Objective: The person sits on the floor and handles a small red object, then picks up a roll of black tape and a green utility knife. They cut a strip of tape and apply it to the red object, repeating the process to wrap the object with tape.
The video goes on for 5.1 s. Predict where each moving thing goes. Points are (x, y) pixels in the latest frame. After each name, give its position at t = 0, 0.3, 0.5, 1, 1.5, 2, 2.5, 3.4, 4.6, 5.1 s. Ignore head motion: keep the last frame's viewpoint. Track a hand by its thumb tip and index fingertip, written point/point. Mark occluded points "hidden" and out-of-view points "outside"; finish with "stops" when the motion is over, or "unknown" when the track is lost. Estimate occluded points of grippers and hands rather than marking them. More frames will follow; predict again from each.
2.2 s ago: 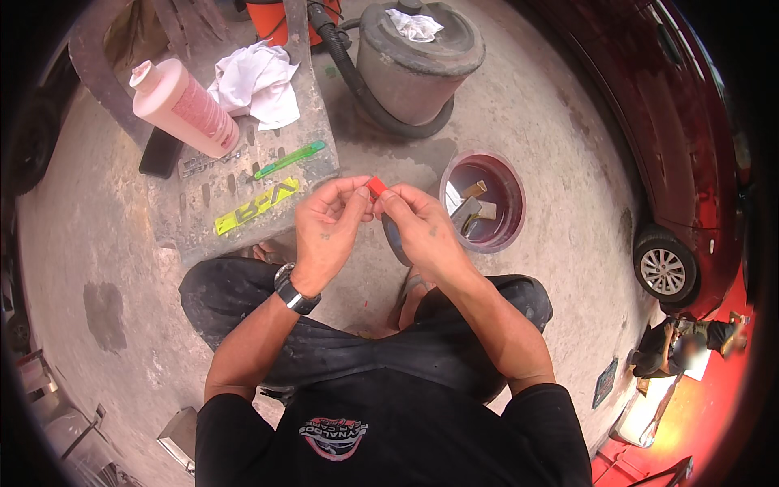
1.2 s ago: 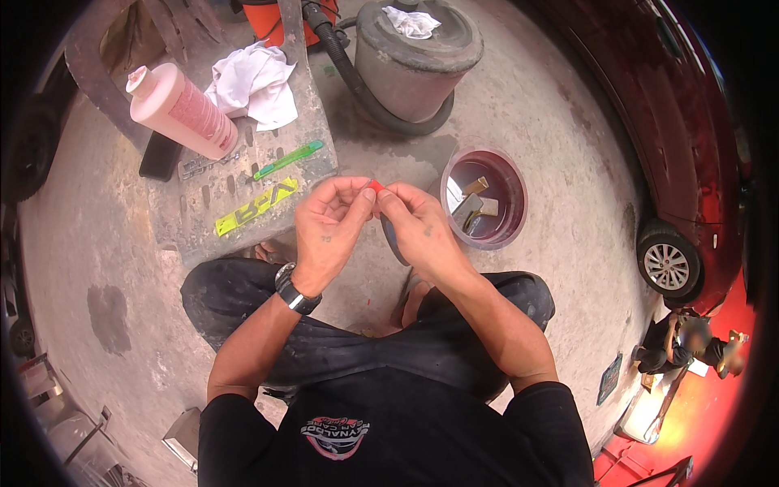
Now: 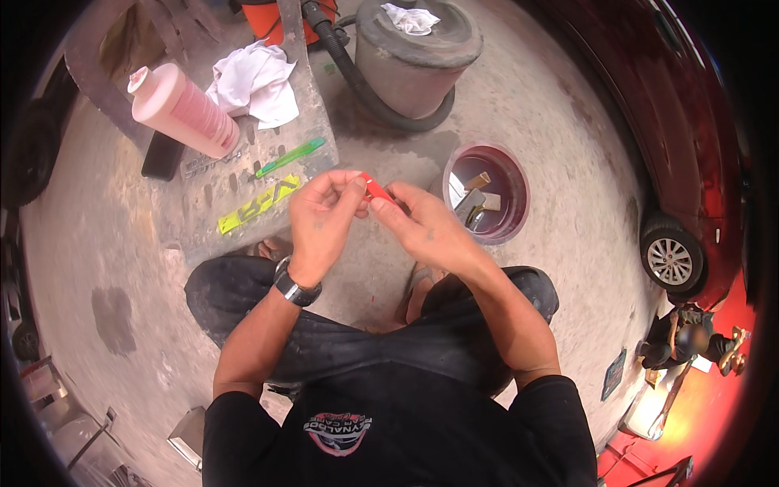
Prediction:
small chrome emblem letter with red backing: (369, 189) (368, 191) (368, 190) (368, 191) (361, 191) (374, 198) (297, 178) (244, 167) (247, 169) hidden
roll of black tape with red liner: (402, 209) (405, 231) (405, 230) (404, 230) (399, 206) (404, 206) (344, 188) (275, 148) stops
green utility knife: (290, 157) (290, 157) (290, 157) (290, 157) (290, 157) (290, 157) (290, 157) (290, 157) (353, 142) (293, 163)
left hand: (358, 180)/(362, 176) (357, 176)/(364, 176) (358, 175)/(364, 174) (357, 177)/(364, 176) (376, 194)/(373, 184) (363, 186)/(373, 186) (305, 179)/(312, 174) (234, 160)/(243, 157) (246, 167)/(253, 164) (217, 162)/(217, 164)
right hand: (377, 205)/(384, 213) (387, 203)/(386, 218) (390, 202)/(387, 217) (387, 204)/(385, 217) (384, 202)/(376, 205) (388, 206)/(383, 206) (326, 191)/(334, 187) (271, 142)/(276, 127) (375, 160)/(378, 143) (331, 210)/(324, 199)

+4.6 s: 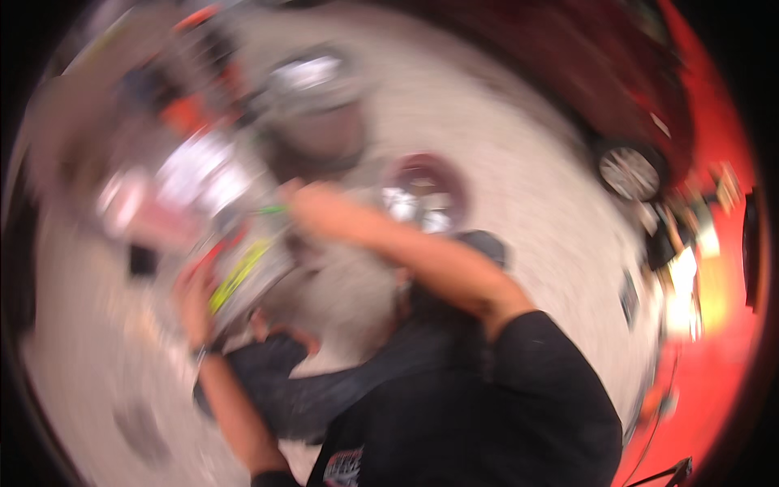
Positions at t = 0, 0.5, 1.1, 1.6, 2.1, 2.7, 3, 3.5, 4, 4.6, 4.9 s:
small chrome emblem letter with red backing: (201, 268) hidden hidden (206, 288) (220, 283) (225, 317) (224, 325) (227, 328) (223, 322) (224, 336) (226, 338)
green utility knife: (275, 209) (233, 246) (244, 240) (268, 263) (258, 273) (258, 302) (259, 313) (260, 324) (261, 322) (255, 324) (256, 326)
left hand: (200, 266)/(204, 262) (174, 272)/(175, 274) (170, 278)/(173, 275) (194, 288)/(205, 284) (217, 288)/(214, 277) (228, 322)/(221, 317) (226, 328)/(217, 319) (241, 329)/(223, 317) (224, 328)/(216, 319) (228, 329)/(220, 321) (228, 332)/(220, 323)
right hand: (298, 216)/(294, 201) (279, 270)/(270, 263) (282, 264)/(277, 253) (275, 278)/(271, 280) (259, 286)/(255, 277) (257, 306)/(251, 295) (257, 313)/(246, 302) (256, 328)/(247, 314) (259, 328)/(249, 314) (267, 335)/(248, 316) (269, 336)/(249, 317)

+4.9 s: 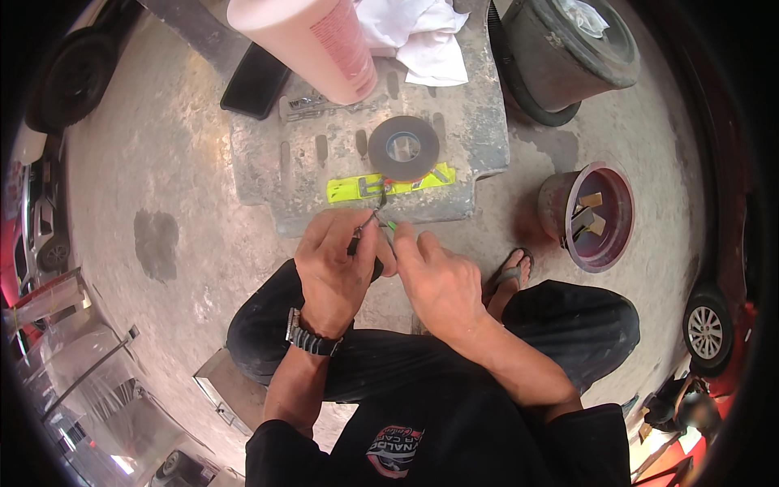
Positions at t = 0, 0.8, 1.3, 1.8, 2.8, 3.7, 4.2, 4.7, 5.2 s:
small chrome emblem letter with red backing: (359, 235) (357, 230) (351, 227) (351, 224) stops
green utility knife: (392, 226) (388, 217) (381, 215) (383, 214) (382, 213) (376, 213) stops
right hand: (411, 264)/(406, 229) (408, 256)/(402, 218) (398, 251)/(397, 215) (404, 253)/(400, 215) (402, 255)/(399, 218) (393, 247)/(394, 219) (397, 247)/(398, 212) (391, 237)/(392, 213) (392, 243)/(388, 216)

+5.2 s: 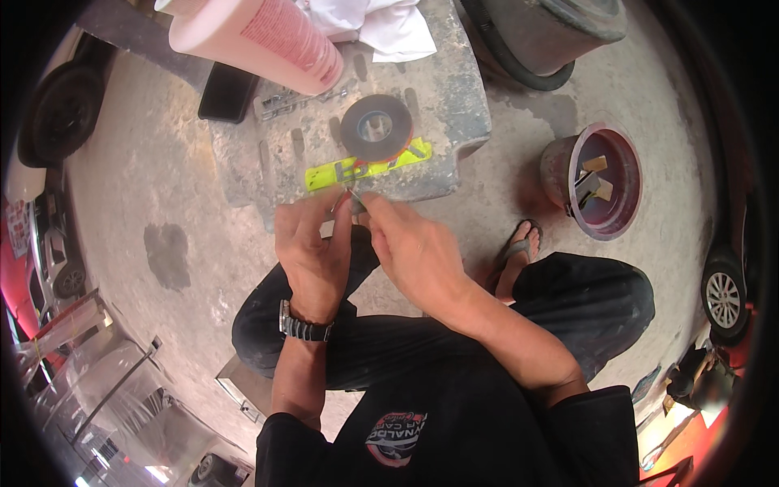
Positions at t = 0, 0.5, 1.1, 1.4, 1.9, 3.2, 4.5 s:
small chrome emblem letter with red backing: (333, 213) (339, 221) (351, 222) (352, 221) (350, 226) (359, 205) (359, 215)
green utility knife: (360, 203) (362, 207) (394, 221) (395, 219) (393, 216) (375, 207) (377, 203)
left hand: (344, 207)/(340, 194) (349, 212)/(342, 202) (360, 216)/(351, 211) (363, 214)/(353, 209) (360, 212)/(353, 208) (362, 208)/(357, 203) (343, 205)/(358, 201)
right hand: (381, 232)/(373, 204) (384, 238)/(377, 208) (380, 231)/(379, 209) (382, 230)/(379, 207) (378, 228)/(376, 204) (379, 218)/(377, 204) (391, 211)/(383, 191)

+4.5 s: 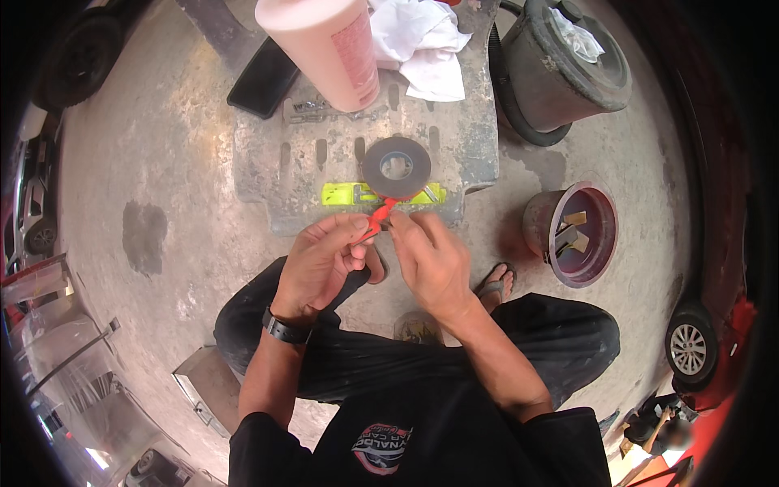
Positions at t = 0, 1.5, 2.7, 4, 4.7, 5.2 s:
small chrome emblem letter with red backing: (368, 233) (370, 231) (375, 233) (382, 233) stops
green utility knife: (387, 224) (386, 225) (391, 227) (399, 234) stops
left hand: (355, 220)/(368, 219) (355, 223)/(366, 227) (363, 224)/(371, 222) (374, 228)/(381, 222) stops
right hand: (397, 234)/(396, 214) (395, 237)/(395, 218) (393, 241)/(397, 221) (403, 241)/(404, 228) stops

